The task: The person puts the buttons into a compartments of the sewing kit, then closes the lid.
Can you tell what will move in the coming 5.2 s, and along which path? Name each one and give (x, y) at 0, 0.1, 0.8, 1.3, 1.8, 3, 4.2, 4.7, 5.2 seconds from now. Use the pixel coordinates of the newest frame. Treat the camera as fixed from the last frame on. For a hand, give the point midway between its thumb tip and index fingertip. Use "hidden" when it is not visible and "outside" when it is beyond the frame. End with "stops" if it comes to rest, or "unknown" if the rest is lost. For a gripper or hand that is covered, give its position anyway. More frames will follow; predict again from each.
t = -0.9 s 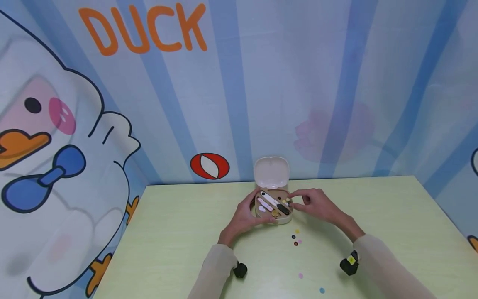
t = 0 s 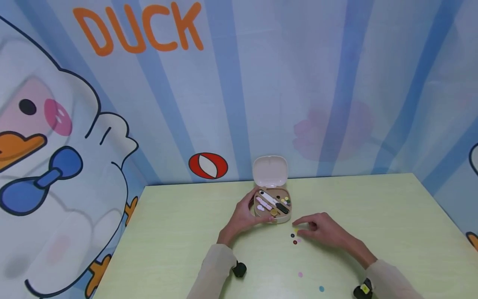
yellow button: (296, 230) (296, 230) (297, 231) (301, 231) (301, 212) (281, 197) stops
right hand: (290, 224) (290, 224) (292, 227) (296, 224) (296, 207) (278, 192) (288, 194) (293, 216) (293, 233)

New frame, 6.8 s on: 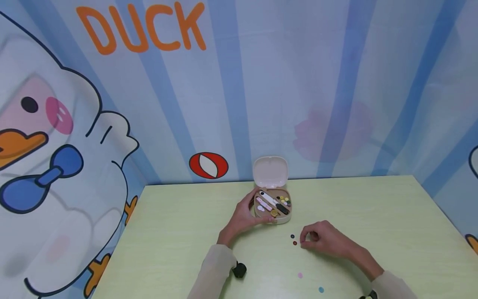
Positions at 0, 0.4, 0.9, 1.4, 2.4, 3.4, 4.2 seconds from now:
pink button: (300, 243) (301, 232) (294, 207) (286, 196) stops
right hand: (295, 237) (295, 226) (290, 202) (282, 193) (280, 191) (293, 211) (307, 262)

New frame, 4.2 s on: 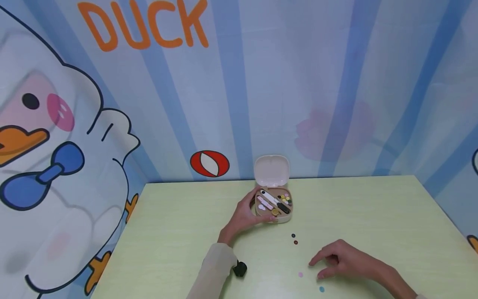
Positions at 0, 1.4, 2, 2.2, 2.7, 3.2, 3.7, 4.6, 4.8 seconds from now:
light blue button: (322, 289) (321, 286) (319, 287) (315, 283) (309, 267) (304, 238) (294, 207) (277, 192) (276, 192)
right hand: (308, 261) (313, 275) (311, 275) (308, 271) (303, 258) (298, 233) (289, 204) (273, 189) (272, 190)

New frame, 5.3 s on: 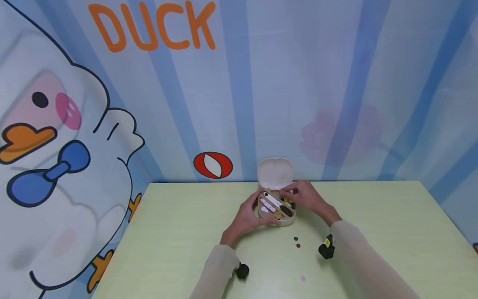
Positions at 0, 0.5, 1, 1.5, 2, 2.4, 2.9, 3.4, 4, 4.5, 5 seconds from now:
dark red button: (298, 245) (298, 245) (298, 245) (298, 245) (301, 250) (302, 250) (302, 250) (303, 250) (303, 234) (295, 209) (288, 200)
right hand: (277, 190) (288, 195) (296, 224) (295, 242) (296, 245) (296, 244) (297, 244) (298, 244) (297, 228) (291, 206) (283, 196)

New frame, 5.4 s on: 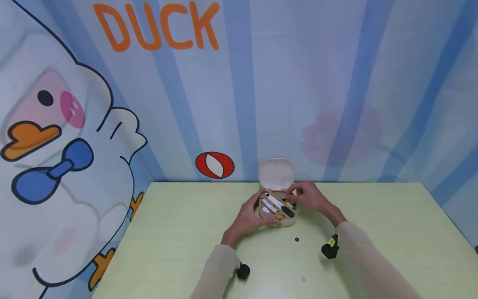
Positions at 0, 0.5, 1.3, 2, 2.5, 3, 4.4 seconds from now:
dark navy button: (297, 239) (297, 239) (297, 239) (297, 239) (297, 239) (299, 241) (299, 208)
right hand: (281, 193) (280, 191) (287, 196) (292, 229) (291, 235) (293, 236) (294, 204)

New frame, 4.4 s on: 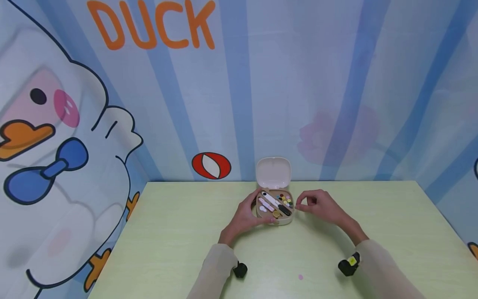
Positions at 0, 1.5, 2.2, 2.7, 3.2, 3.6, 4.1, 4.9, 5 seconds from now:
dark navy button: (296, 207) (284, 193) stops
right hand: (291, 203) (280, 190) (282, 190) (287, 206) (289, 239) (293, 261) (295, 268) stops

